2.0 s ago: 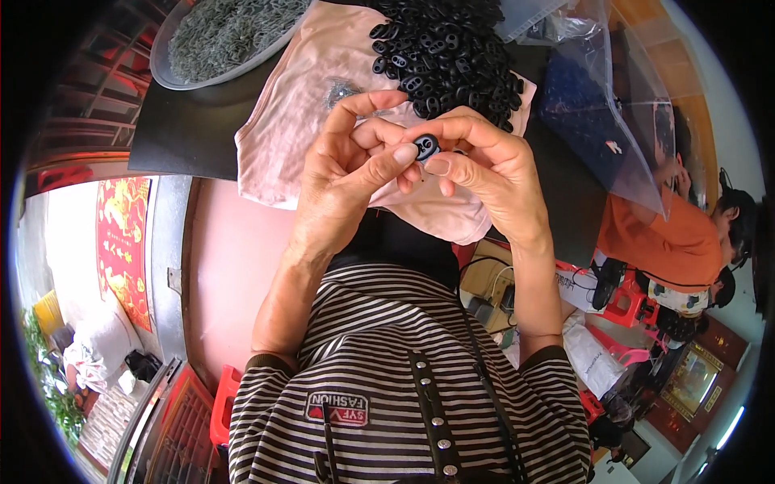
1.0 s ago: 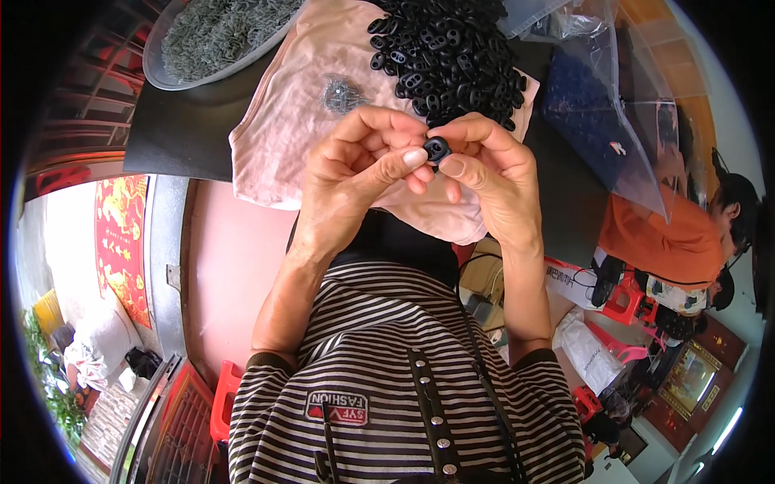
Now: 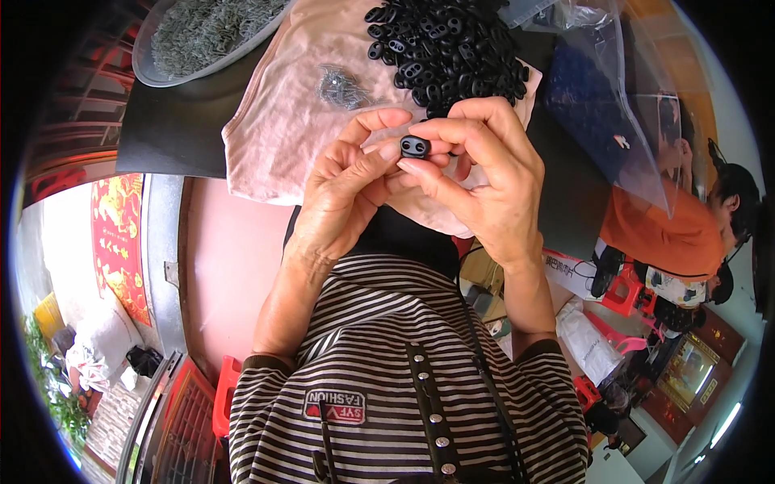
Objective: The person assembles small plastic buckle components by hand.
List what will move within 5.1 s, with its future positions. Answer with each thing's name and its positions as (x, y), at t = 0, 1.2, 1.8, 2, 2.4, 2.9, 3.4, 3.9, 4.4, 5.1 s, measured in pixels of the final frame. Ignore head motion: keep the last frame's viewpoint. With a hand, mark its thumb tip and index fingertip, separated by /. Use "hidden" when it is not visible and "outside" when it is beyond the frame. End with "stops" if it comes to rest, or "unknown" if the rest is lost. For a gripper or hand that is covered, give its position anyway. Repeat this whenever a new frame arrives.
black oval plastic buckle: (414, 148) (433, 149) (420, 138) (422, 143) (411, 148) (409, 157) (396, 151) (397, 161) (391, 144) (413, 138)
left hand: (390, 139)/(405, 118) (417, 155)/(430, 128) (416, 153)/(420, 118) (415, 159)/(415, 119) (401, 161)/(410, 128) (404, 170)/(412, 136) (391, 163)/(398, 130) (392, 171)/(398, 142) (379, 156)/(380, 128) (394, 139)/(406, 130)
right hand: (418, 161)/(426, 131) (440, 164)/(447, 145) (584, 232)/(593, 191) (603, 264)/(612, 230) (629, 314)/(634, 287) (633, 357)/(635, 341) (637, 395)/(632, 388) (639, 410)/(629, 406) (432, 147)/(429, 122) (424, 152)/(421, 122)

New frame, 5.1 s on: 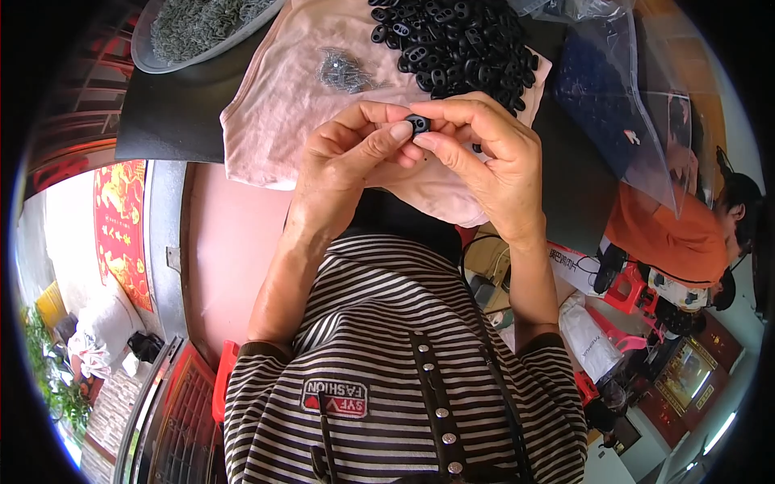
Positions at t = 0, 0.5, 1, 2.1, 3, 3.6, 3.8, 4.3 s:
black oval plastic buckle: (417, 125) (435, 128) (447, 129) (445, 121) (461, 114) (453, 125) (451, 118) (440, 128)
left hand: (396, 125)/(410, 116) (404, 123)/(423, 129) (418, 126)/(435, 127) (434, 128)/(439, 117) (440, 119)/(452, 99) (449, 132)/(453, 112) (439, 121)/(448, 104) (431, 133)/(439, 116)
right hand: (427, 139)/(424, 108) (435, 145)/(440, 109) (439, 148)/(449, 111) (461, 137)/(465, 131) (477, 120)/(481, 126) (456, 145)/(476, 149) (468, 139)/(479, 143) (445, 125)/(463, 129)

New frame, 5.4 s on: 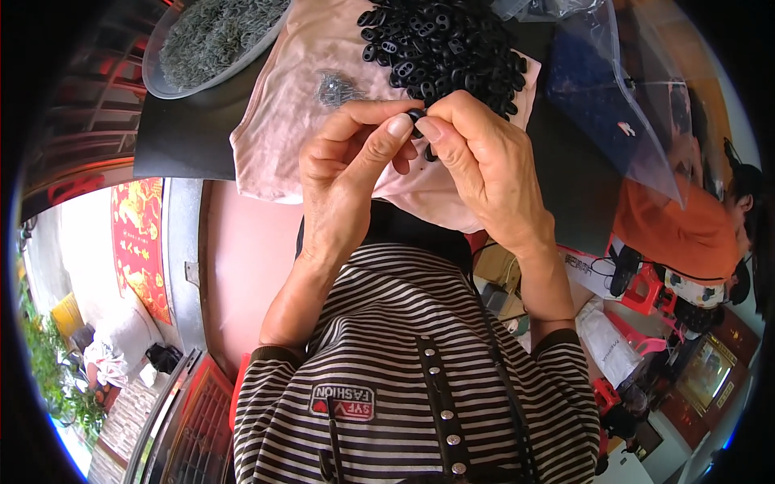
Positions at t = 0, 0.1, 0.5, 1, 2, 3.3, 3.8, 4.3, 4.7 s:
black oval plastic buckle: (415, 119) (418, 122) (419, 157) (451, 132) (430, 123) (431, 137) (453, 146) (451, 145) (442, 133)
left hand: (401, 125)/(412, 110) (399, 125)/(410, 109) (410, 164)/(416, 143) (436, 131)/(445, 120) (406, 125)/(420, 121) (429, 156)/(424, 153) (437, 149)/(437, 155) (440, 154)/(435, 157) (431, 145)/(431, 150)
right hand: (421, 129)/(439, 127) (422, 135)/(437, 130) (429, 171)/(440, 168) (443, 148)/(452, 153) (462, 136)/(455, 146) (443, 147)/(445, 136) (477, 141)/(459, 138) (458, 165)/(450, 133) (453, 156)/(442, 121)

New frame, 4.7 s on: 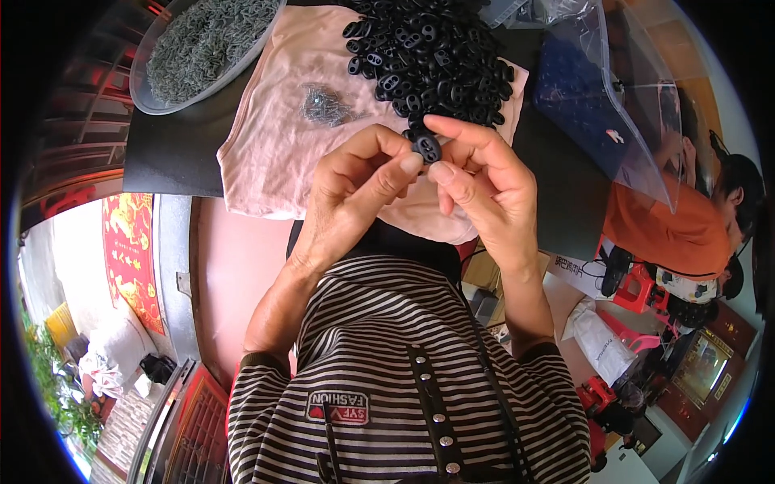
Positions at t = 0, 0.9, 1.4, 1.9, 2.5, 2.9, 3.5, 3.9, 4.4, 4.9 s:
black oval plastic buckle: (426, 149) (420, 148) (414, 152) (436, 155) (439, 157) (452, 157) (427, 159) (421, 167) (432, 158) (428, 153)
left hand: (416, 162)/(416, 166) (410, 162)/(411, 164) (406, 162)/(404, 165) (428, 167)/(418, 163) (426, 178)/(432, 192) (419, 175)/(430, 181) (409, 164)/(414, 150) (423, 175)/(421, 166) (406, 159)/(427, 150) (415, 162)/(422, 154)
right hand: (438, 173)/(427, 137) (440, 158)/(430, 140) (429, 167)/(423, 154) (442, 171)/(446, 158) (449, 162)/(434, 183) (473, 136)/(454, 174) (451, 152)/(450, 177) (438, 172)/(448, 171) (449, 157)/(449, 165) (449, 152)/(450, 155)

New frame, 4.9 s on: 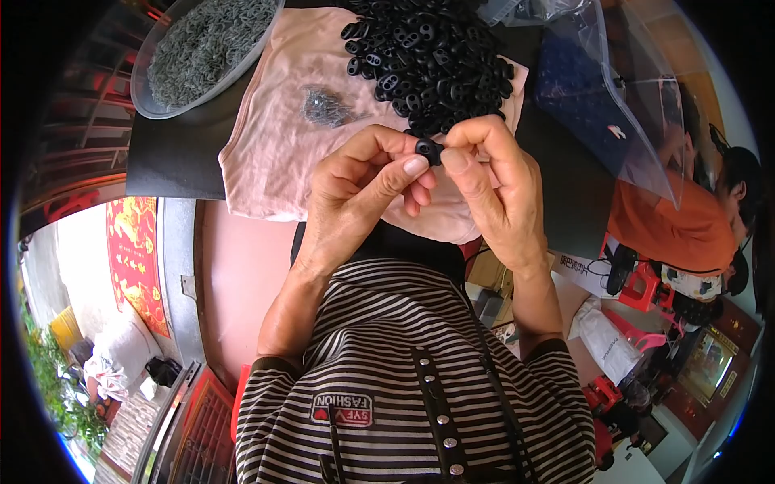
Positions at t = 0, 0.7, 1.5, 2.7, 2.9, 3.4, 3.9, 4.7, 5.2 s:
black oval plastic buckle: (429, 151) (411, 144) (410, 154) hidden hidden hidden hidden hidden hidden
left hand: (416, 161)/(423, 153) (396, 144)/(405, 159) (395, 158)/(407, 139) (436, 321)/(459, 301) (458, 467)/(489, 473) outside (450, 404)/(470, 393) (463, 455)/(477, 472) (466, 475)/outside
right hand: (450, 150)/(451, 152) (439, 152)/(442, 159) (435, 156)/(441, 143) (470, 356)/(485, 359) (498, 453)/(502, 460) (474, 482)/(492, 483) (462, 336)/(496, 364) (461, 461)/(486, 452) (448, 453)/(493, 481)

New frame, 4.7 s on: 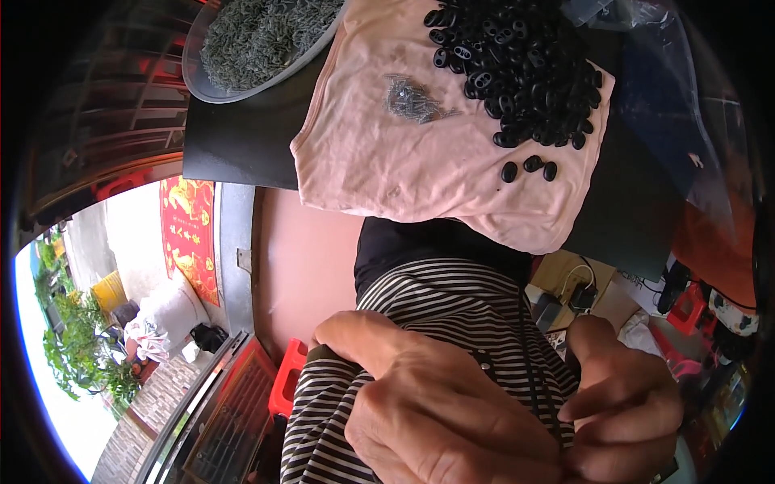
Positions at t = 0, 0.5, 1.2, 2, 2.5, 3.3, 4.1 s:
left hand: (525, 483)/outside outside outside outside outside outside (469, 178)/(469, 155)
right hand: outside/(543, 480) (510, 478)/outside (487, 476)/outside (490, 456)/outside (478, 481)/outside (545, 396)/(583, 380) (510, 167)/(504, 155)

